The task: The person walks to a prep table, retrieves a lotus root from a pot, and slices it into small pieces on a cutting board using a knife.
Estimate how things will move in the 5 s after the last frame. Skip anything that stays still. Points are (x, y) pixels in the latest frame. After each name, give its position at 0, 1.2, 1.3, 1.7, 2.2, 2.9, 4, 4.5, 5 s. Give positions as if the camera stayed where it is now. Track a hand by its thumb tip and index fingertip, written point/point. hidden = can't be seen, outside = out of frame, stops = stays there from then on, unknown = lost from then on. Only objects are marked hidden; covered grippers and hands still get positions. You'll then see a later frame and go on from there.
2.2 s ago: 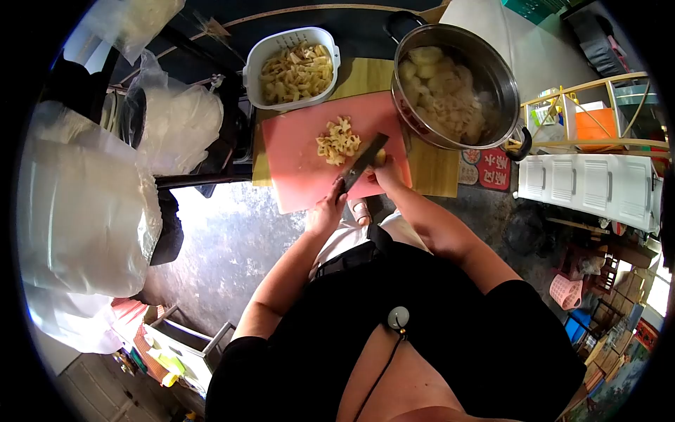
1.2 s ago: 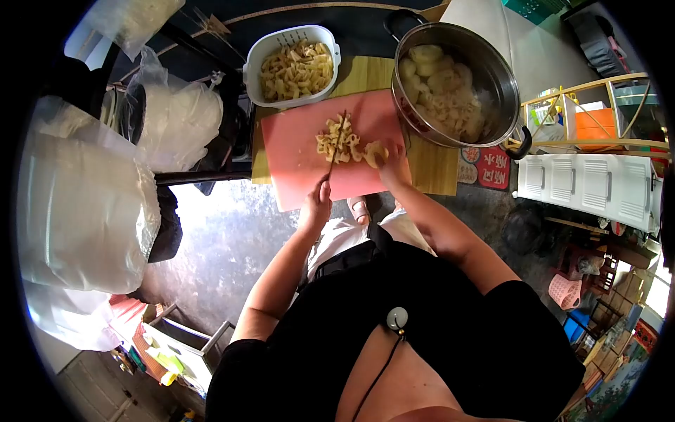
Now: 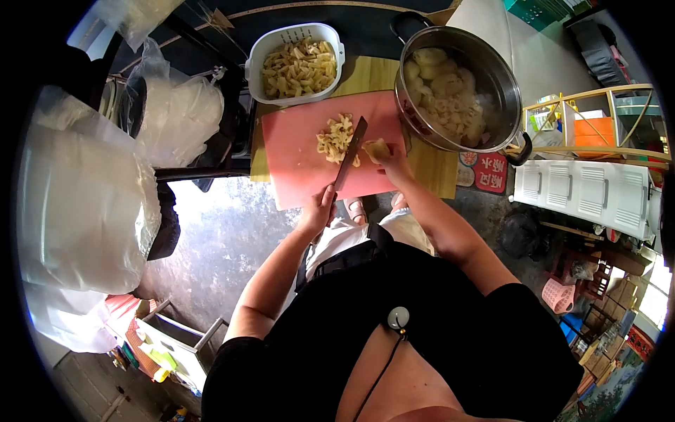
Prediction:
cleaver knife: (349, 158) (364, 162) (365, 163) (349, 155) (360, 158) (334, 146) (349, 156) (357, 156) (339, 153)
left hand: (331, 186)/(338, 194) (348, 191)/(344, 178) (348, 190)/(345, 179) (330, 179)/(337, 194) (343, 187)/(341, 179) (320, 175)/(327, 191) (328, 179)/(334, 194) (340, 184)/(338, 174) (322, 177)/(333, 191)

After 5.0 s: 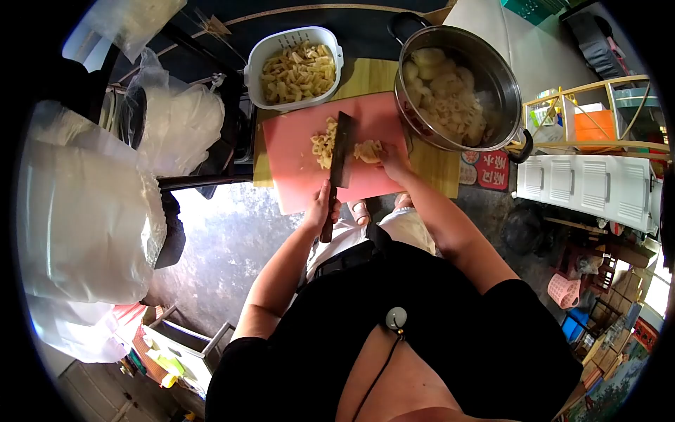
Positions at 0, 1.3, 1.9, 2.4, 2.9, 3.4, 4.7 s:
cleaver knife: (341, 156) (357, 158) (350, 153) (353, 159) (349, 160) (357, 153) (360, 160)
left hand: (325, 181)/(336, 194) (345, 186)/(343, 181) (335, 180)/(342, 191) (336, 184)/(342, 196) (338, 187)/(344, 190) (339, 187)/(341, 179) (344, 185)/(347, 195)
right hand: (376, 151)/(373, 143) (362, 159)/(378, 140) (367, 165)/(373, 142) (365, 157)/(375, 144) (366, 158)/(376, 148) (373, 156)/(380, 146) (369, 160)/(376, 146)

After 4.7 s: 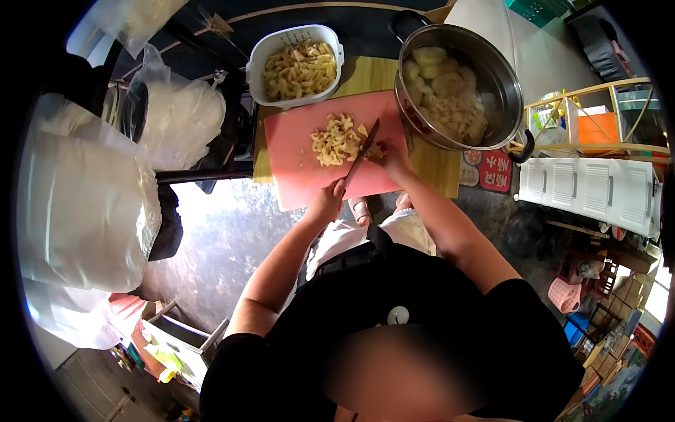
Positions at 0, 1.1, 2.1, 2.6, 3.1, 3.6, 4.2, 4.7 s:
cleaver knife: (360, 157) (343, 147) (346, 149) (362, 159) (355, 148) (359, 159) (337, 150) (354, 157)
left hand: (343, 182)/(346, 192) (324, 170)/(331, 186) (327, 181)/(331, 182) (345, 187)/(343, 176) (336, 180)/(339, 174) (345, 185)/(348, 181) (319, 177)/(326, 188) (339, 179)/(344, 183)
right hand: (370, 159)/(377, 145) (385, 151)/(386, 133) (375, 154)/(378, 139) (372, 155)/(375, 143) (373, 155)/(376, 145) stops

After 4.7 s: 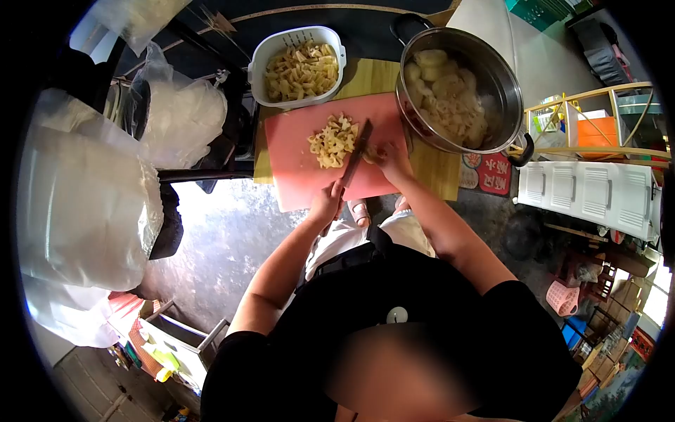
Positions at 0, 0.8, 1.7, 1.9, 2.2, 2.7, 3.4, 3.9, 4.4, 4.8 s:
cleaver knife: (354, 158) (349, 156) (358, 151) (364, 161) (349, 158) (360, 159) (363, 160) (351, 162) (357, 165) (367, 166)
short lotus root chunk: (372, 155) (376, 154) (370, 143) (373, 153) (378, 154) (369, 159) (370, 157) (373, 156) (380, 152) (399, 156)
right hand: (371, 158)/(380, 151) (376, 159)/(384, 154) (373, 152)/(381, 148) (370, 155)/(379, 149) (374, 155)/(379, 150) (375, 157)/(381, 151) (377, 156)/(378, 147) (384, 162)/(385, 156) (390, 152)/(394, 148) (404, 159)/(411, 161)

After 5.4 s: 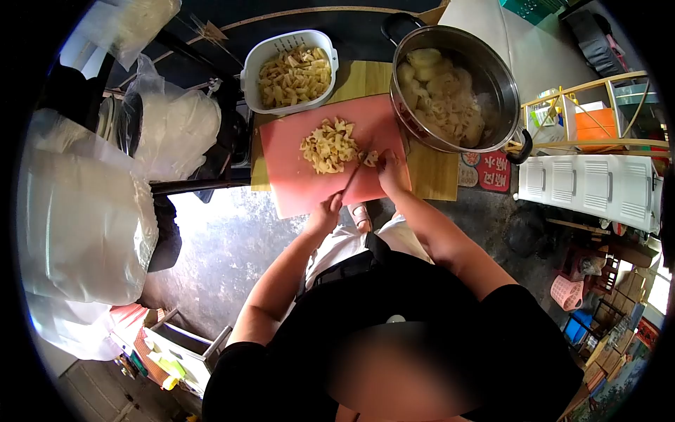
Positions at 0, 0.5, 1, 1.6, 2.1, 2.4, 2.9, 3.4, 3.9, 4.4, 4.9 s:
cleaver knife: (355, 171) (361, 172) (360, 171) (358, 169) (341, 162) (287, 177) (304, 172) (295, 169) (421, 92) (343, 115) (283, 182)
pile of chopped lotus root: (329, 146) (329, 146) (329, 146) (329, 146) (329, 146) (329, 146) (315, 144) (293, 140) (446, 57) hidden hidden
small handful of chopped lotus root: hidden hidden hidden hidden hidden hidden hidden (361, 142) (361, 142) (361, 142) (335, 161)
left hand: (340, 197)/(339, 197) (343, 198)/(343, 197) (342, 199)/(345, 201) (340, 190)/(345, 205) (322, 190)/(330, 197) (275, 205)/(291, 221) (292, 196)/(307, 217) (289, 192)/(308, 212) (405, 104)/(413, 133) (312, 149)/(330, 182) (270, 207)/(287, 227)
right hand: (380, 163)/(382, 159) (379, 163)/(383, 157) (379, 162)/(385, 160) (379, 160)/(381, 158) (375, 156)/(376, 148) (353, 150)/(355, 129) (305, 153)/(308, 128) (284, 157)/(287, 136) (426, 62)/(439, 53) (441, 102)/(437, 88) (317, 156)/(306, 146)

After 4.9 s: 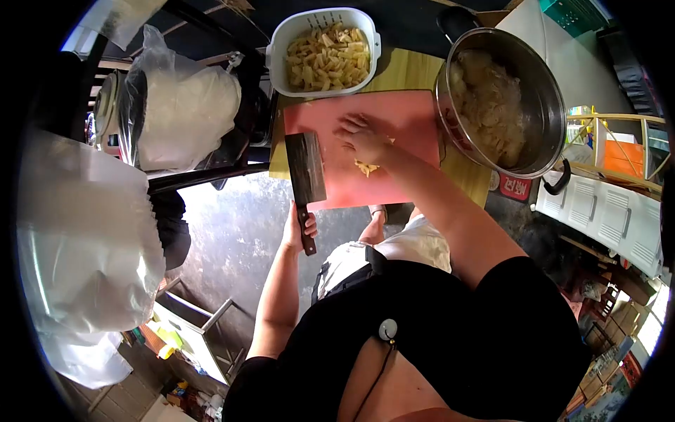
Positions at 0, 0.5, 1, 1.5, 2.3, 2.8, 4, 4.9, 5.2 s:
cleaver knife: (306, 174) (350, 168) (358, 158) (488, 107) (318, 149) (328, 145) (301, 176) (331, 160) (346, 158)
long whole lotus root: hidden hidden hidden hidden hidden (528, 111) (531, 113) (380, 148) (377, 148)
small handful of chopped lotus root: (368, 161) (356, 139) (378, 122) hidden hidden hidden hidden hidden hidden
left hand: (290, 200)/(305, 223) (335, 189)/(351, 208) (340, 186)/(356, 215) (474, 115)/(472, 143) (292, 199)/(319, 228) (296, 194)/(319, 226) (284, 212)/(298, 229) (321, 201)/(323, 186) (334, 193)/(331, 183)
right hand: (345, 149)/(334, 136) (352, 149)/(360, 122) (361, 126)/(372, 108) (499, 78)/(509, 65) (497, 85)/(499, 87) (533, 103)/(535, 79) (576, 144)/(580, 118) (392, 162)/(404, 139) (385, 163)/(401, 137)

